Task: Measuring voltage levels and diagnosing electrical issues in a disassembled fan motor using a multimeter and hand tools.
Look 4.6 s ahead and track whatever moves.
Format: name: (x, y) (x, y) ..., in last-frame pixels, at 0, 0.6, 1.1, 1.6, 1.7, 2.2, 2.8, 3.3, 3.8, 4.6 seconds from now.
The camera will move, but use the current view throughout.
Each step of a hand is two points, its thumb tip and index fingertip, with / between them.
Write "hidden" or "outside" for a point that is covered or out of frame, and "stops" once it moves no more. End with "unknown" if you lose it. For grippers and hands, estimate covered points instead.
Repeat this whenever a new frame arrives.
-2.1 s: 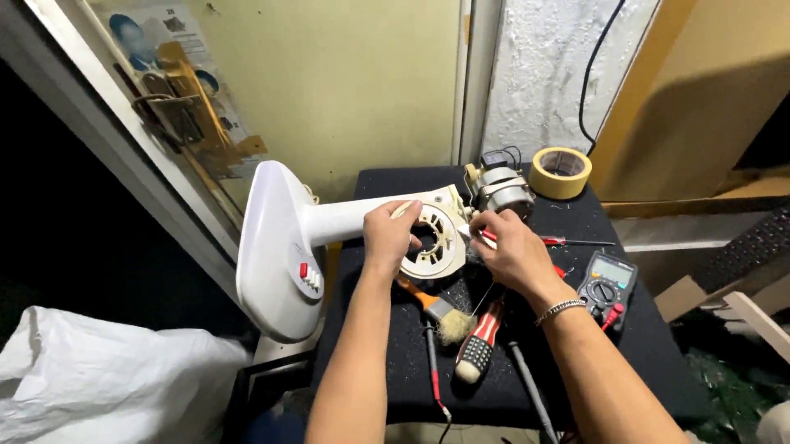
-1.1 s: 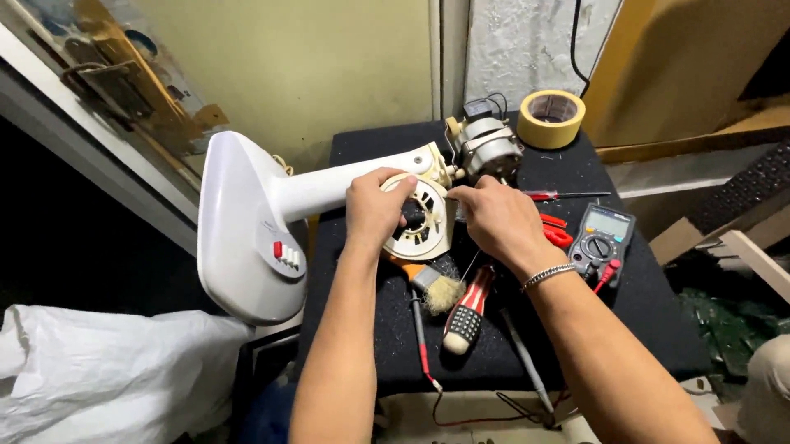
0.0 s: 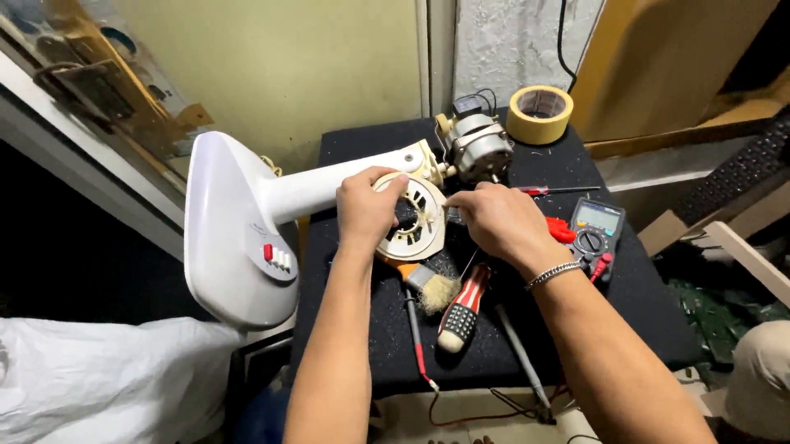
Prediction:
round cream plastic motor cover: (413, 220) (414, 218) (414, 221) (416, 218) (414, 217) (414, 216) (415, 215) (417, 216) (419, 195) (421, 207)
left hand: (402, 182)/(401, 175) (403, 182)/(402, 175) (402, 181)/(400, 175) (399, 179)/(398, 174) (399, 179)/(398, 175) (397, 178)/(395, 174) (395, 177)/(393, 175) (396, 179)/(394, 175) (399, 163)/(398, 156) (408, 181)/(404, 166)
right hand: (464, 208)/(456, 209) (461, 204)/(455, 207) (460, 206)/(453, 211) (460, 209)/(457, 217) (460, 211)/(457, 219) (462, 206)/(455, 210) (458, 221)/(453, 227) (459, 220)/(452, 220) (474, 168)/(475, 161) (455, 205)/(446, 198)

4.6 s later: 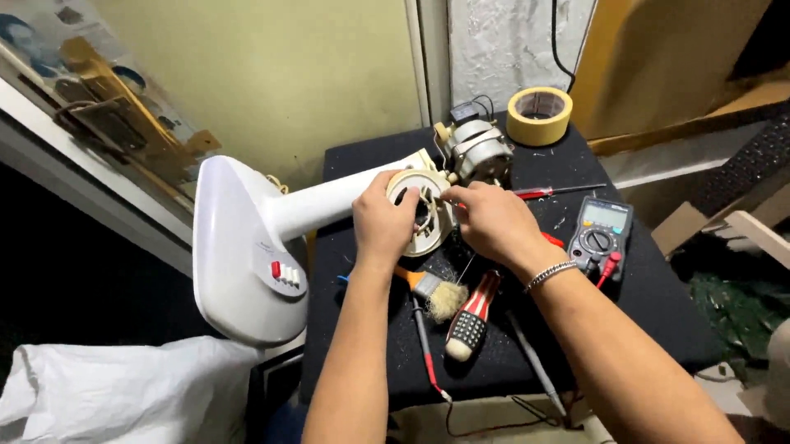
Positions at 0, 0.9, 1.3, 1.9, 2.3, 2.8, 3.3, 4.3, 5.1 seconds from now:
round cream plastic motor cover: (422, 213) (425, 212) (424, 212) (428, 195) (441, 215) (440, 215) (414, 187) (412, 193) (423, 207)
red utility knife: (548, 239) (554, 241) (545, 242) (508, 155) (495, 170) (505, 156) (487, 157) (480, 255) (487, 261)
left hand: (408, 189)/(403, 174) (408, 189)/(402, 173) (411, 189)/(405, 171) (410, 170)/(414, 172) (435, 203)/(428, 200) (426, 206)/(418, 219) (396, 161)/(397, 166) (407, 177)/(399, 162) (399, 170)/(411, 181)
right hand: (457, 210)/(448, 203) (459, 210)/(456, 217) (457, 208)/(449, 209) (497, 148)/(493, 135) (485, 157)/(483, 148) (502, 157)/(494, 132) (476, 159)/(486, 124) (437, 197)/(428, 176) (440, 203)/(429, 187)

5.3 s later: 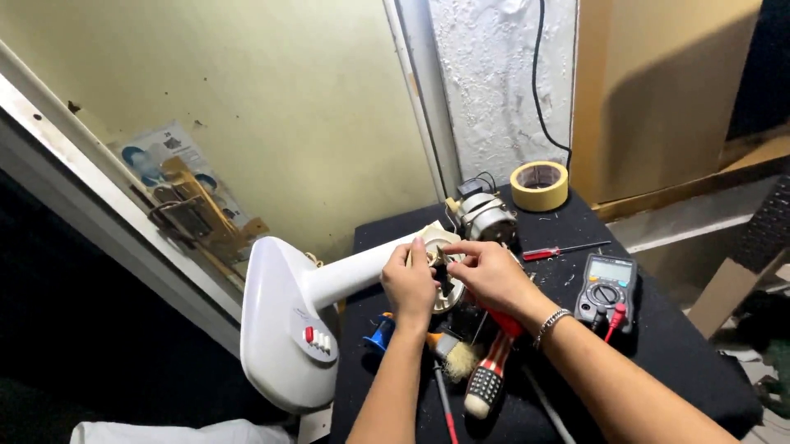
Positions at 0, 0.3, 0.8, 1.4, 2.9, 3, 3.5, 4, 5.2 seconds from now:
red utility knife: (502, 319) (513, 319) (517, 322) (506, 323) (515, 323) (511, 325) (514, 325) (512, 325) (482, 262)
left hand: (416, 240)/(429, 254) (414, 242)/(426, 256) (415, 242)/(427, 255) (417, 243)/(428, 254) (419, 242)/(430, 255) (418, 242)/(429, 255) (417, 243)/(428, 255) (416, 244)/(426, 255) (432, 249)/(432, 254)
right hand: (452, 270)/(442, 256) (454, 272)/(442, 259) (455, 274)/(442, 261) (453, 270)/(439, 254) (455, 271)/(440, 256) (454, 271)/(440, 255) (452, 275)/(438, 256) (455, 273)/(441, 257) (470, 272)/(452, 255)

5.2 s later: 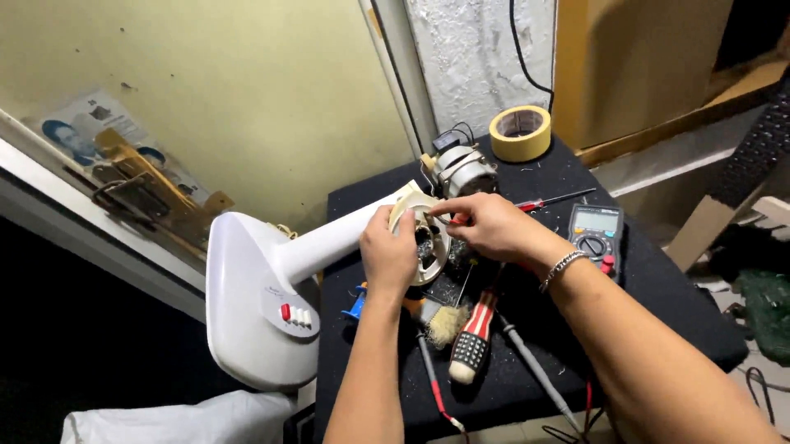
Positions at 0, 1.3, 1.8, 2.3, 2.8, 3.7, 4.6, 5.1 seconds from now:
red utility knife: (460, 220) (454, 221) (534, 226) (532, 227) (534, 223) (535, 238) stops

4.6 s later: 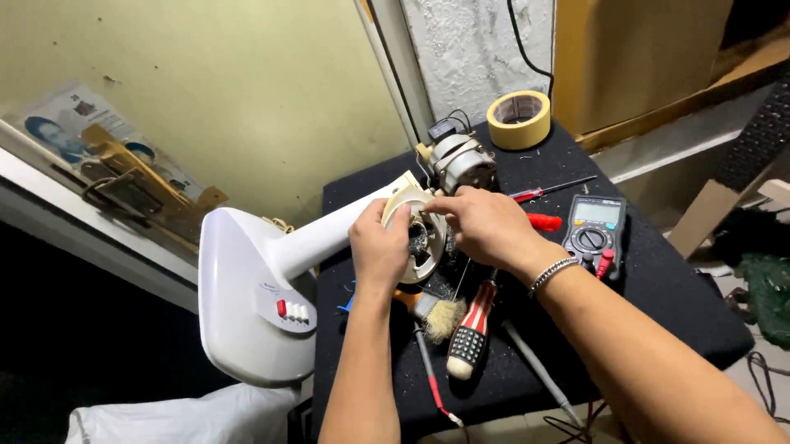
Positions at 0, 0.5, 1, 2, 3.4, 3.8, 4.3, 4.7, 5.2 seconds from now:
red utility knife: (537, 222) (537, 223) (541, 247) (449, 216) (449, 215) (451, 214) (455, 213) (454, 206) (492, 266)
left hand: (402, 207)/(405, 206) (405, 208)/(405, 207) (392, 201)/(395, 206) (396, 200)/(398, 214) (397, 201)/(398, 214) (398, 202)/(399, 215) (400, 200)/(401, 213) (376, 199)/(385, 204) (393, 194)/(391, 195)
right hand: (449, 219)/(430, 214) (450, 218)/(430, 212) (447, 223)/(430, 214) (438, 219)/(421, 203) (440, 220)/(420, 205) (443, 217)/(421, 203) (444, 221)/(422, 210) (440, 216)/(428, 197) (436, 221)/(427, 208)

